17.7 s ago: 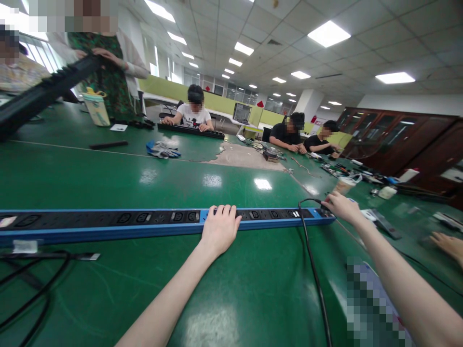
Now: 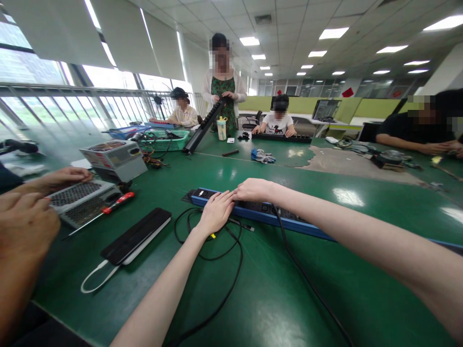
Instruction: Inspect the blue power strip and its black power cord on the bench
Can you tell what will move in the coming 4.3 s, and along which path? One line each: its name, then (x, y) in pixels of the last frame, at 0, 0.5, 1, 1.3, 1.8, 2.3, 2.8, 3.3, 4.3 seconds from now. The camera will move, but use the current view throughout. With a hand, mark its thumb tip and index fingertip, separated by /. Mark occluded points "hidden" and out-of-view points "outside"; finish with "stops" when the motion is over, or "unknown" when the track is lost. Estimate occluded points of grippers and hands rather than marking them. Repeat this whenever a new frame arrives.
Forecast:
right hand: (240, 198)/(237, 200) (239, 200)/(239, 202) (240, 198)/(238, 200) (241, 198)/(237, 199) (243, 197)/(240, 198) (259, 195)/(257, 198) (255, 202)/(254, 202) unknown

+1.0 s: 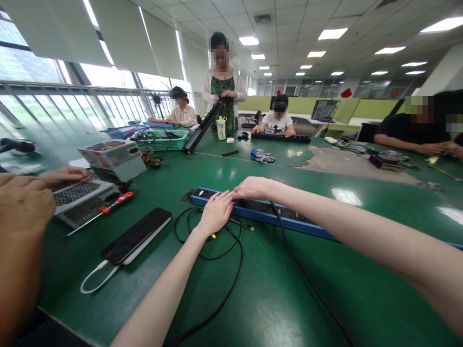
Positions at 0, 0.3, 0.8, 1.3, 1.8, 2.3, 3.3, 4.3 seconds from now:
right hand: (240, 198)/(239, 200) (242, 198)/(238, 199) (243, 197)/(240, 198) (259, 195)/(257, 198) (255, 201)/(254, 201) unknown

